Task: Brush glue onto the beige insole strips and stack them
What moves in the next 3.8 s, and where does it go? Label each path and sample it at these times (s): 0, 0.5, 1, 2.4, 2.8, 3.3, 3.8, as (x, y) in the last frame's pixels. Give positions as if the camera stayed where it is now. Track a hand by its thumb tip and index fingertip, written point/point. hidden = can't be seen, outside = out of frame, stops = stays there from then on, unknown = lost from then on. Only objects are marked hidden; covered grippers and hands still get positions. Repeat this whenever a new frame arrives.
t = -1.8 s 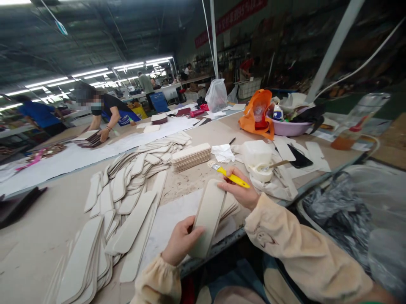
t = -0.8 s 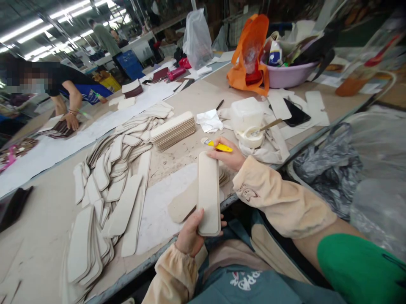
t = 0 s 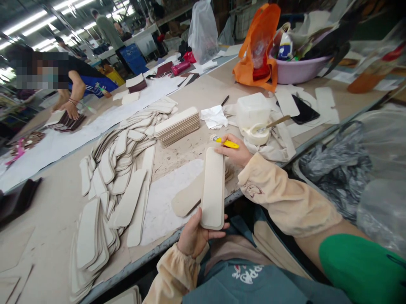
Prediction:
cream two-layer insole strip: (213, 187) (212, 189) (204, 177) (177, 118) (176, 119) stops
left hand: (203, 208)/(219, 208) (206, 208)/(212, 205) (193, 187)/(197, 190) (174, 125)/(170, 117) unknown

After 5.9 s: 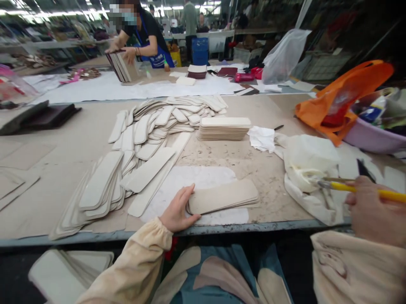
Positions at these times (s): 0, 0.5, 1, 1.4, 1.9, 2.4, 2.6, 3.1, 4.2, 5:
yellow glue brush: (362, 191) (226, 195) (219, 192) (254, 187) (270, 187) (216, 200) (228, 196) (269, 191) (315, 180) (333, 208)
thin cream insole strip: (150, 169) (150, 169) (150, 169) (150, 169) (150, 169) (150, 169) (150, 169) (150, 169) (150, 169) (151, 157)
left hand: (197, 215)/(194, 185) (197, 215)/(192, 183) (196, 214)/(193, 183) (196, 213)/(193, 185) (196, 213)/(194, 185) (196, 214)/(195, 184) (196, 213)/(195, 185) (196, 212)/(195, 186) (159, 182)/(154, 172) unknown
right hand: (359, 180)/(349, 190) (225, 190)/(222, 202) (216, 189)/(216, 208) (253, 182)/(250, 200) (265, 181)/(259, 193) (214, 195)/(215, 214) (227, 193)/(227, 212) (266, 187)/(263, 204) (329, 177)/(317, 185) (359, 201)/(343, 208)

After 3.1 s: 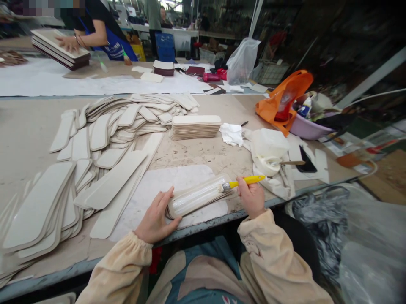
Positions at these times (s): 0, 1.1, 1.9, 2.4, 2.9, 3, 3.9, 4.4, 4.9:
yellow glue brush: (242, 182) (274, 166) (289, 187) (276, 164) (251, 174) (251, 175) (236, 180) stops
thin cream insole strip: (115, 179) (115, 179) (117, 164) (118, 153) (220, 198) (218, 196) (205, 192) stops
left hand: (177, 216)/(173, 189) (130, 192)/(122, 182) unknown
right hand: (239, 178)/(239, 194) (283, 162)/(276, 170) (304, 178)/(295, 185) (288, 167)/(279, 167) (241, 177)/(245, 173) (239, 177)/(245, 174) (227, 183)/(231, 180) stops

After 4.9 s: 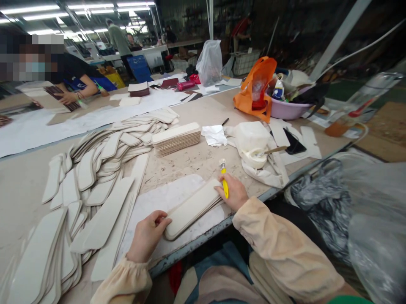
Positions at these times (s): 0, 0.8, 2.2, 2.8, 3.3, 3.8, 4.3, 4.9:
yellow glue brush: (225, 182) (224, 181) (231, 169) (232, 155) (238, 153) (238, 156) (236, 157) (235, 159)
tan insole base strip: hidden hidden (194, 202) (212, 202) (226, 197) (225, 203) (222, 201) (219, 203)
thin cream insole strip: (193, 208) (193, 208) (193, 200) (211, 202) (225, 196) (224, 202) (221, 200) (219, 202)
left hand: (169, 218)/(167, 218) (169, 218)/(167, 217) (189, 198)/(190, 192) (206, 200)/(210, 202) (229, 225)/(229, 221) (226, 230)/(227, 227) (220, 229)/(225, 228) (218, 229)/(220, 225)
right hand: (218, 187)/(220, 181) (217, 186)/(219, 182) (218, 173)/(226, 169) (218, 160)/(226, 156) (226, 158)/(231, 153) (224, 161)/(231, 156) stops

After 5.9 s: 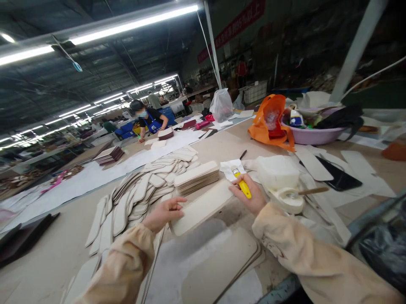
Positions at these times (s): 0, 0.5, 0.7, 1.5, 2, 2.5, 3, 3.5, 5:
yellow glue brush: (242, 182) (222, 156) (220, 158) (244, 252) outside outside outside outside outside
tan insole base strip: (202, 208) (197, 170) (196, 172) stops
thin cream insole strip: (202, 207) (197, 170) stops
left hand: (186, 212)/(186, 200) (181, 170)/(178, 167) (180, 172)/(178, 169) (180, 264)/(182, 258) outside outside outside outside outside
right hand: (231, 187)/(237, 183) (216, 160)/(219, 157) (216, 162)/(217, 158) (242, 264)/(246, 277) outside outside outside outside outside

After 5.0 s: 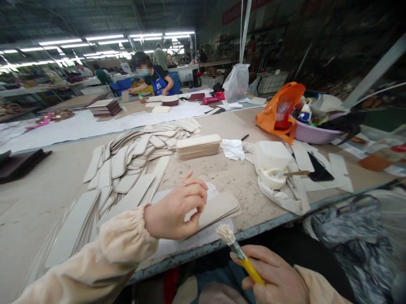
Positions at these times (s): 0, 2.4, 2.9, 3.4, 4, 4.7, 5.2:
yellow glue brush: (244, 262) hidden (275, 208) (272, 213) (278, 213) (316, 207) (310, 211)
crumpled white wipe: (233, 149) (241, 145) (275, 206) (273, 213) (276, 225) (266, 185) (262, 167)
left hand: (200, 217)/(204, 220) (237, 146)/(233, 149) (267, 202)/(263, 204) (253, 213)/(252, 210) (256, 204)/(252, 202) unknown

